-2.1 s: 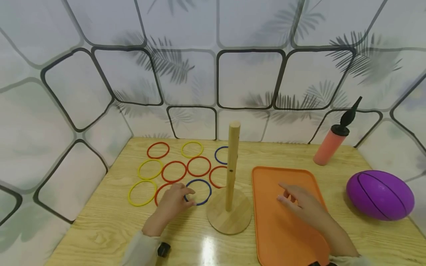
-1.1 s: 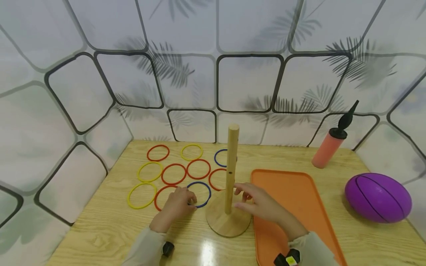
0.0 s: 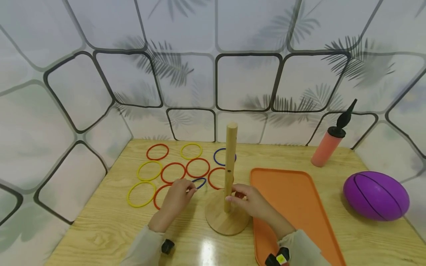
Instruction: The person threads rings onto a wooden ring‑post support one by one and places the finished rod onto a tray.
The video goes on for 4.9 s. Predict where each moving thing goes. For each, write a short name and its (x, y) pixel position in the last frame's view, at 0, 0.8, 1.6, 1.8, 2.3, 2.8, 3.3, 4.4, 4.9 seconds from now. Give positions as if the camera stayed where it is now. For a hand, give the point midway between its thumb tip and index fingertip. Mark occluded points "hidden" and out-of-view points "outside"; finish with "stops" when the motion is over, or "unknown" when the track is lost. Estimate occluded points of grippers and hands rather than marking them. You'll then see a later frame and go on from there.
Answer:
blue plastic ring: (194, 185) (191, 173) (192, 140) (198, 134) (215, 131) (228, 142) (228, 155) (222, 192) (222, 202)
left hand: (196, 190) (178, 163) (172, 131) (177, 123) (192, 119) (207, 128) (208, 141) (208, 181) (209, 190)
right hand: (226, 196) (226, 197) (226, 195) (226, 197) (226, 196) (226, 197) (226, 199) (238, 209) (238, 210)

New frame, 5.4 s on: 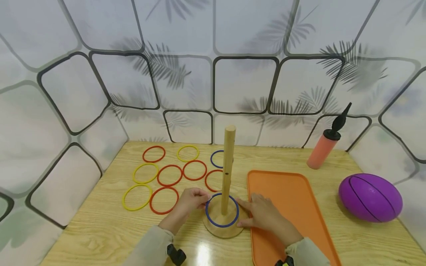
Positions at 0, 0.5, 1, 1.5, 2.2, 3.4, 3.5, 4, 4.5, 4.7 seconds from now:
left hand: (211, 197) (212, 200) (212, 199) (210, 201) (181, 195) (174, 210) (174, 210) (172, 213) (170, 206) (169, 201)

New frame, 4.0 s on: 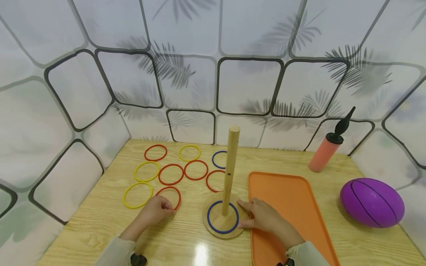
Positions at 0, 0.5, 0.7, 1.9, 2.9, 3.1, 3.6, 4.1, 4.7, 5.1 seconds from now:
red plastic ring: (167, 199) (168, 197) (169, 199) (186, 167) (207, 135) (216, 134) (228, 145) (228, 164) (225, 193) (221, 205)
left hand: (173, 212) (171, 205) (170, 200) (169, 157) (185, 124) (192, 123) (206, 133) (210, 153) (212, 183) (210, 194)

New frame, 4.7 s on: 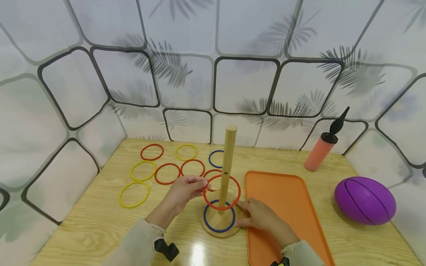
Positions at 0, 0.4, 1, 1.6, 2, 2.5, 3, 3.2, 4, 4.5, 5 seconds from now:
red plastic ring: (222, 192) (218, 204) (218, 215) stops
red plastic ring: (167, 174) (167, 174) (167, 174) (167, 174) (167, 174) (167, 174) (167, 174) (167, 174) (169, 174) (169, 176) (175, 178)
left hand: (209, 182) (206, 194) (208, 201) (205, 203) (194, 198) (177, 186) (175, 180) (175, 181) (175, 184) (173, 182) (175, 177)

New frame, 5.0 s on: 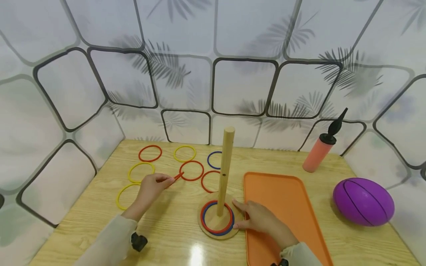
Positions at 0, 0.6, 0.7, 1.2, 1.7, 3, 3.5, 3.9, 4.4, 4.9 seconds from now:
red plastic ring: (173, 180) (180, 178) (181, 174) (180, 155) (184, 141) (224, 146) (224, 164) (222, 183) (221, 205) (218, 213)
left hand: (173, 179) (169, 169) (169, 165) (170, 146) (173, 129) (211, 131) (213, 149) (213, 169) (212, 189) (212, 197)

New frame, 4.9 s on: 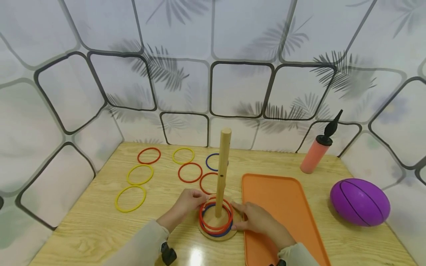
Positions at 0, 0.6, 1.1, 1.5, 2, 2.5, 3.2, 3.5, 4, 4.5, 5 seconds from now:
red plastic ring: (216, 214) (213, 219) stops
yellow plastic ring: (130, 198) (130, 198) (130, 198) (130, 198) (130, 198) (130, 198) (130, 199) (131, 199) (133, 199) (138, 199) (150, 203)
left hand: (210, 198) (208, 201) (208, 201) (200, 198) (169, 193) (148, 192) (142, 202) (142, 205) (141, 207) (143, 208) (151, 201)

